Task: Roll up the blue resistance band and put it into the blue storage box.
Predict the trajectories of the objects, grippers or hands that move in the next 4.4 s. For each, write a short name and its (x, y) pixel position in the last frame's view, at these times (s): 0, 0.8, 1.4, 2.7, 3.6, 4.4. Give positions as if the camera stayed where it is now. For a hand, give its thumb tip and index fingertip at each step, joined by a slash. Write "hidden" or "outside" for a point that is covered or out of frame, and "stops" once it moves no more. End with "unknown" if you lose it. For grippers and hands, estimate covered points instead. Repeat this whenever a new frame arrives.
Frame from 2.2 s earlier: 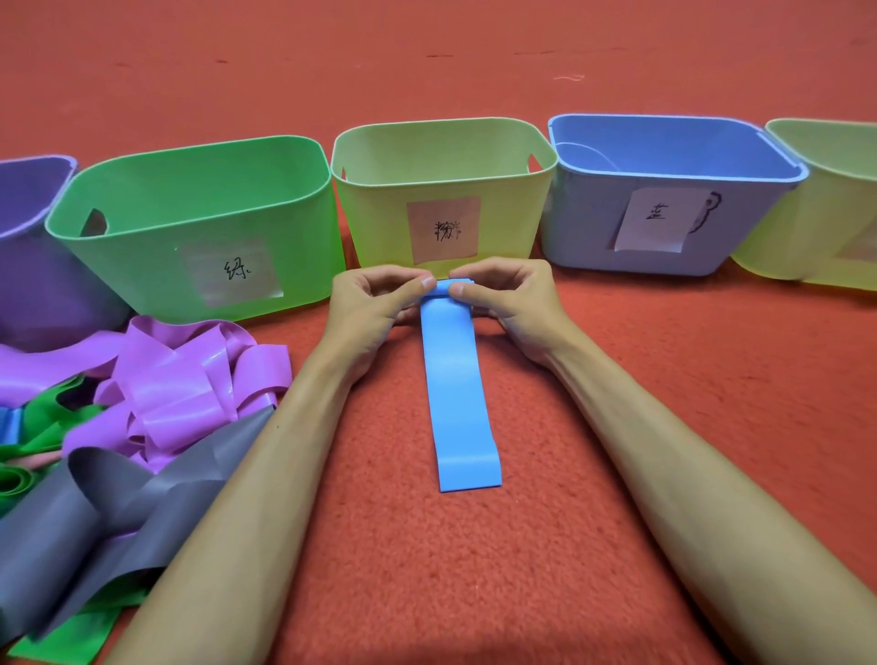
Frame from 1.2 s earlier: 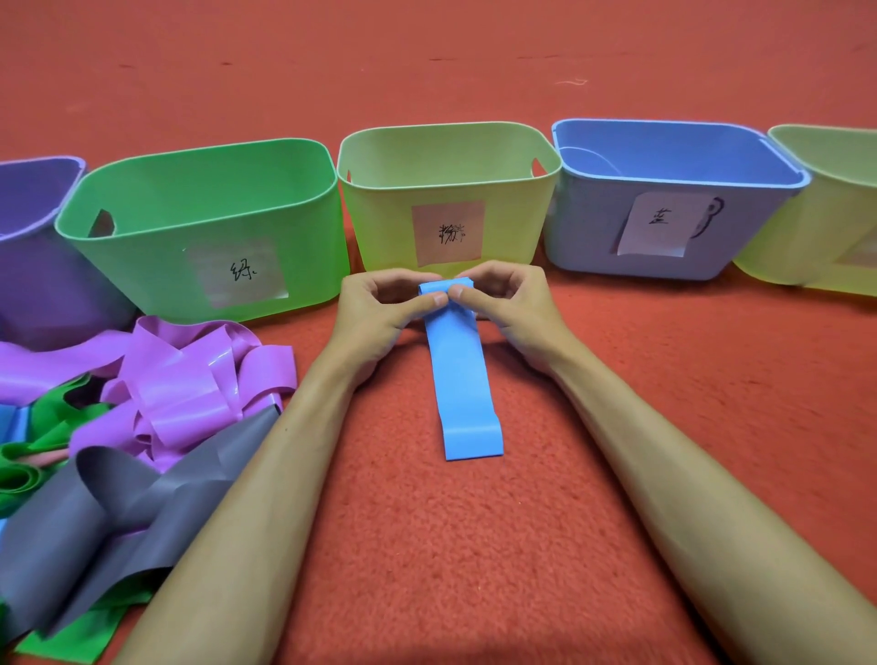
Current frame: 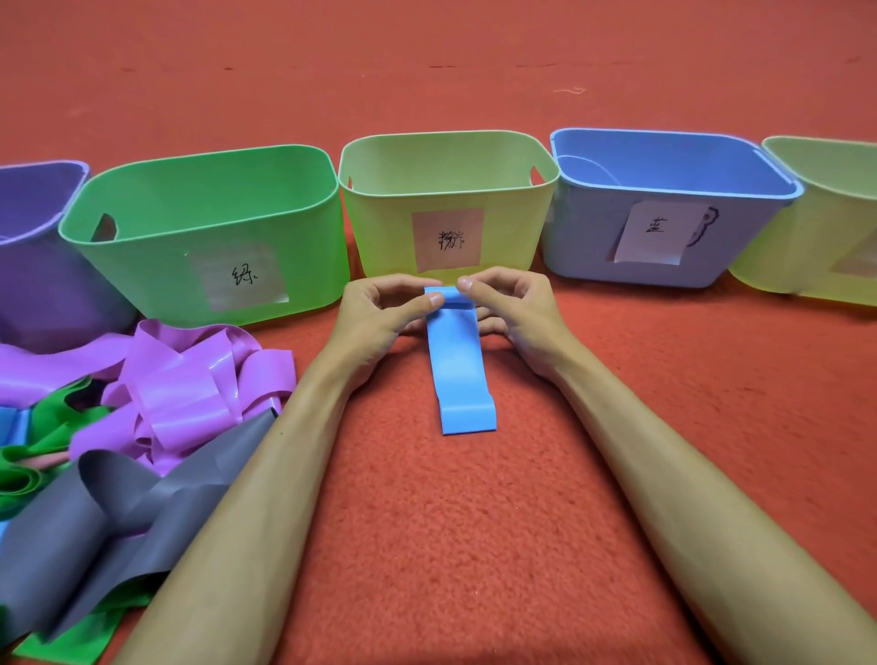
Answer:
blue resistance band: (458, 359) (457, 347) (456, 338) (462, 324) (459, 312) (462, 300)
right hand: (460, 286)/(460, 295) (456, 297)/(456, 300) (458, 296)/(455, 288) (460, 301)/(460, 292) (455, 304)/(459, 293) (454, 311)/(459, 288)

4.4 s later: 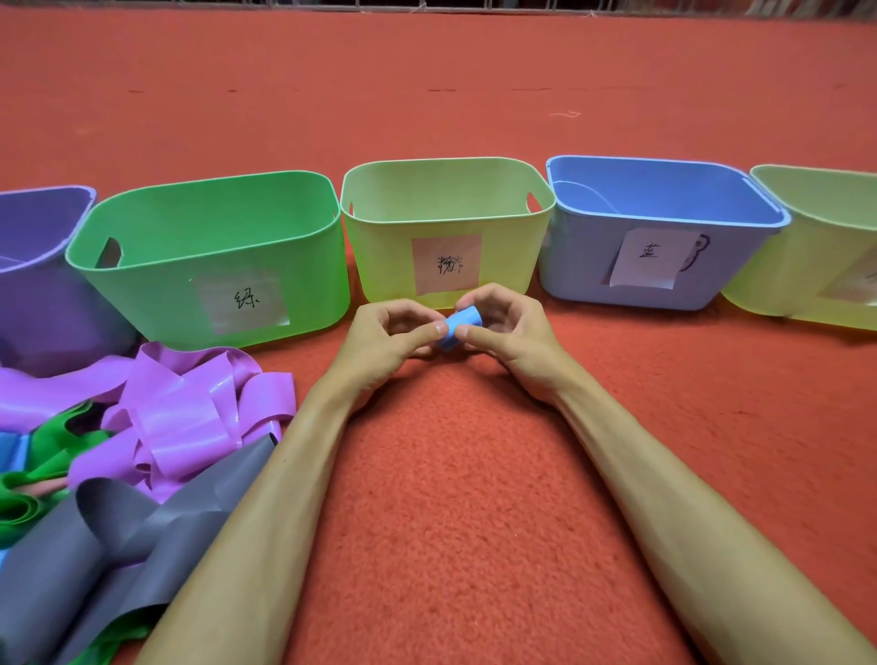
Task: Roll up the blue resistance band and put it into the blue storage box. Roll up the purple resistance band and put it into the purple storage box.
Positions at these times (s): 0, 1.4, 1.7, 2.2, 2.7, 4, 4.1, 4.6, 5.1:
blue resistance band: (462, 324) (544, 283) (631, 174) (591, 175) hidden hidden hidden hidden hidden
purple resistance band: (182, 414) (182, 414) (182, 414) (182, 414) (182, 414) (182, 414) (182, 414) (187, 413) (290, 298)
left hand: (443, 330)/(441, 326) (539, 309)/(543, 293) (626, 201)/(624, 191) (589, 191)/(576, 178) (571, 203)/(563, 181) (341, 175)/(341, 178) (262, 222)/(275, 222) (140, 414)/(160, 399) (223, 288)/(257, 289)
right hand: (454, 335)/(459, 312) (533, 296)/(546, 283) (621, 193)/(645, 185) (589, 188)/(601, 179) (575, 235)/(586, 215) (348, 147)/(356, 163) (282, 252)/(287, 264) (175, 454)/(213, 425) (248, 333)/(274, 272)

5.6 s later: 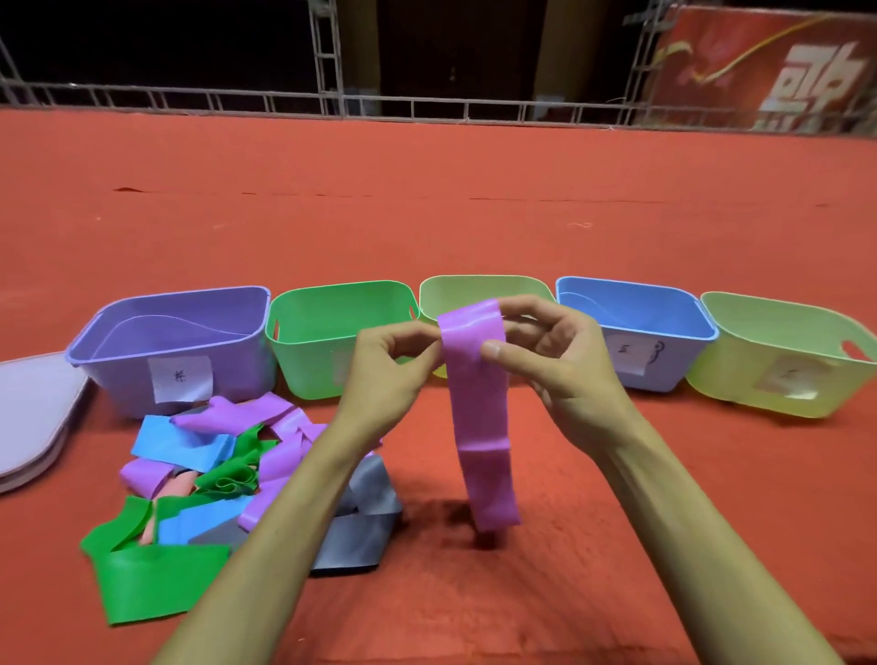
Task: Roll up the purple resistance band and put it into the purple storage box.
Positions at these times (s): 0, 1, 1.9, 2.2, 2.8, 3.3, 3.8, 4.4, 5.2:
purple resistance band: (481, 411) (529, 405) (511, 403) (534, 402) (500, 524) (495, 529) (496, 528) (496, 536) (497, 541)
left hand: (446, 346)/(456, 347) (515, 436)/(518, 433) (529, 449)/(499, 396) (530, 516)/(533, 510) (532, 621)/(519, 658) (502, 442)/(479, 437) (492, 414)/(490, 420) (499, 399)/(494, 410) (501, 396)/(494, 409)
right hand: (486, 349)/(482, 311) (568, 343)/(573, 343) (528, 340)/(539, 336) (557, 262)/(569, 266) (496, 399)/(498, 408) (504, 399)/(503, 403) (503, 401)/(504, 404) (506, 398)/(503, 403) (508, 395)/(503, 406)

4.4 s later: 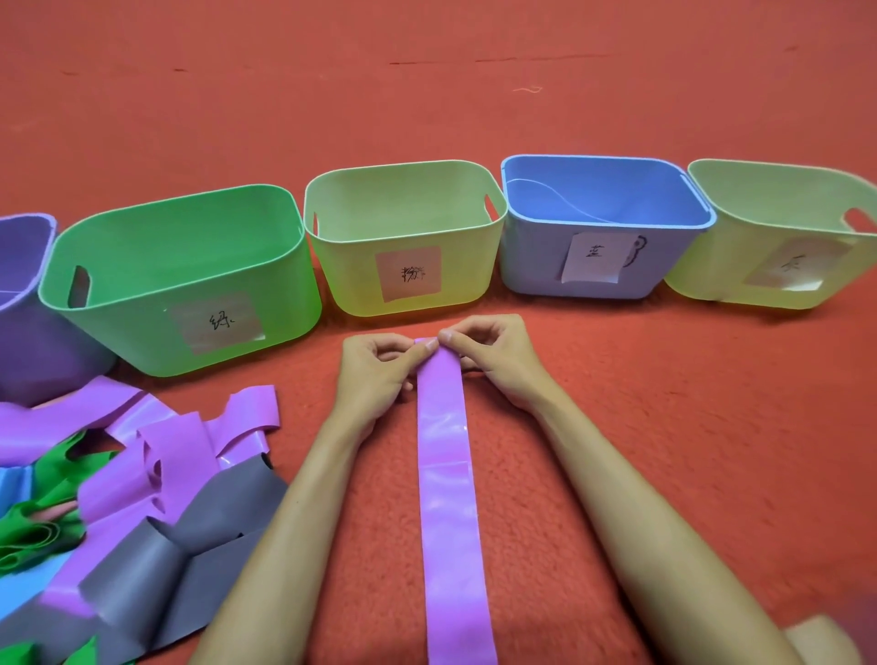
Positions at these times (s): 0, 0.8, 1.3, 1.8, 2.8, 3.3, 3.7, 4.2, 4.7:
left hand: (434, 340)/(429, 354) (436, 335)/(430, 353) (428, 334)/(429, 351) (429, 343)/(428, 347) (428, 351)/(428, 350) (426, 361)/(422, 350) (429, 357)/(429, 353) (427, 368)/(425, 351) (428, 368)/(428, 359)
right hand: (444, 337)/(441, 343) (447, 331)/(442, 345) (444, 339)/(441, 344) (442, 345)/(438, 341) (444, 353)/(440, 349) (440, 356)/(441, 354) (444, 354)/(441, 350) (443, 354)/(442, 358) (444, 361)/(444, 353)

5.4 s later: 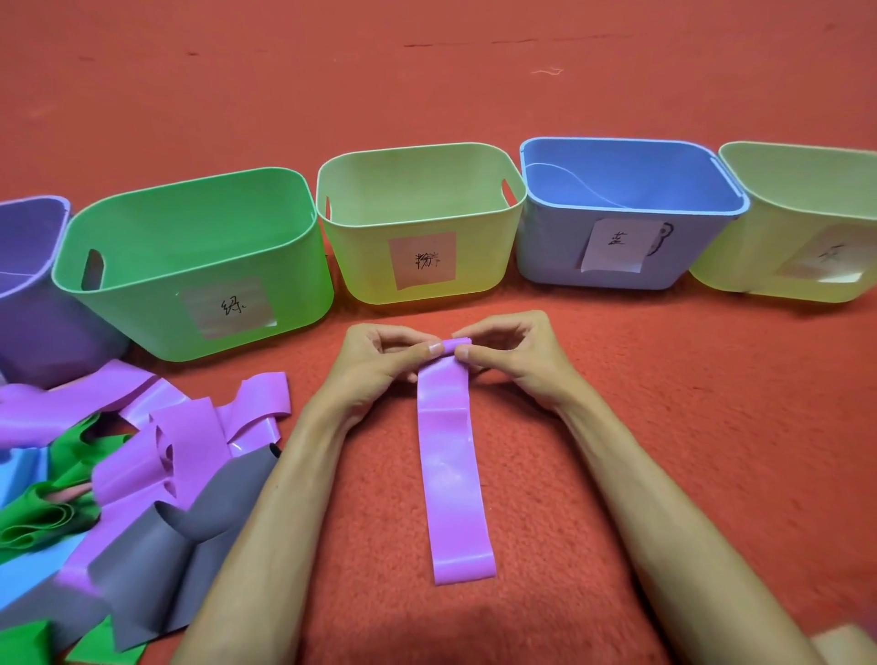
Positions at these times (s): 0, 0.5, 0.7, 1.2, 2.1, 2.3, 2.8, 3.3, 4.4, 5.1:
purple resistance band: (451, 458) (449, 442) (448, 437) (447, 427) (441, 403) (444, 398) (442, 392) (441, 383) (439, 369) (438, 365)
left hand: (438, 350)/(439, 348) (436, 356)/(432, 335) (436, 347)/(436, 342) (435, 350)/(430, 332) (429, 349)/(428, 330) (432, 352)/(430, 332) (430, 348)/(427, 332) (429, 341)/(429, 343) (438, 351)/(436, 339) (437, 347)/(437, 344)
right hand: (460, 352)/(457, 338) (463, 343)/(455, 337) (465, 349)/(458, 332) (461, 337)/(453, 343) (460, 334)/(452, 335) (466, 342)/(455, 330) (462, 337)/(453, 327) (462, 349)/(454, 324) (455, 338)/(448, 339) (451, 342)/(451, 324)

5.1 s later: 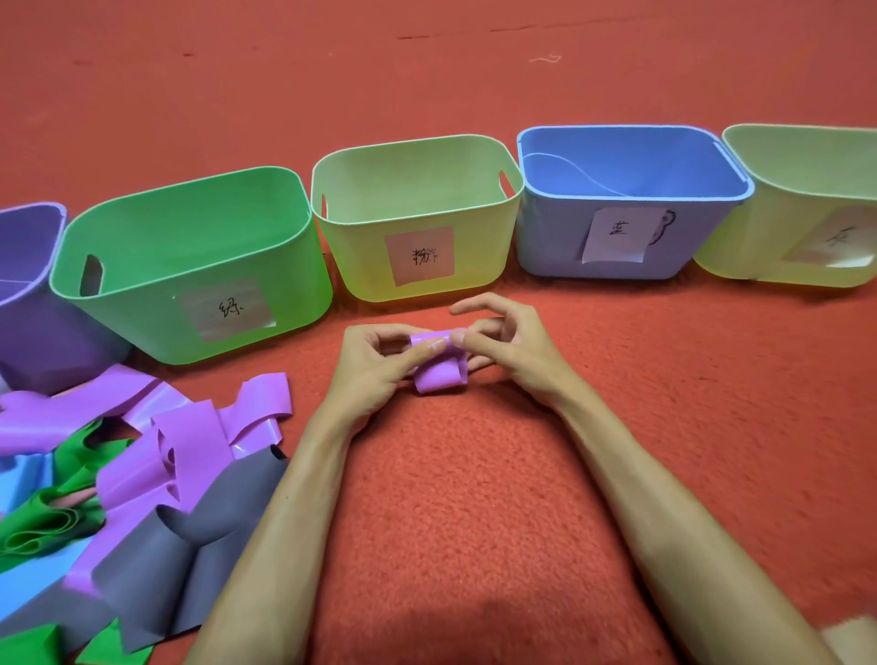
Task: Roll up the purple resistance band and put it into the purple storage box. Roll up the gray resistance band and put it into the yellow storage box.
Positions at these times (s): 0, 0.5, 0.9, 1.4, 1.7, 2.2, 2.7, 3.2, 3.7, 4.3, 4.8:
purple resistance band: (440, 362) (438, 344) (445, 341) (434, 356) (277, 324) outside (27, 284) (52, 298) (32, 296) hidden hidden
gray resistance band: (185, 548) (185, 548) (185, 548) (185, 548) (185, 548) (185, 548) (185, 548) (185, 548) (185, 548) (201, 581) (187, 663)
left hand: (439, 344)/(439, 341) (445, 360)/(434, 333) (437, 345)/(441, 343) (425, 382)/(431, 351) (287, 344)/(283, 317) outside (27, 308)/(12, 292) (46, 312)/(53, 299) outside (163, 456)/(151, 441) (285, 406)/(302, 397)
right hand: (452, 339)/(452, 320) (457, 338)/(455, 336) (455, 344)/(455, 327) (442, 365)/(434, 346) (293, 330)/(253, 321) outside (26, 291)/(35, 269) (31, 274)/(0, 248) (196, 302)/(206, 304) (245, 474)/(290, 433) (331, 394)/(300, 319)

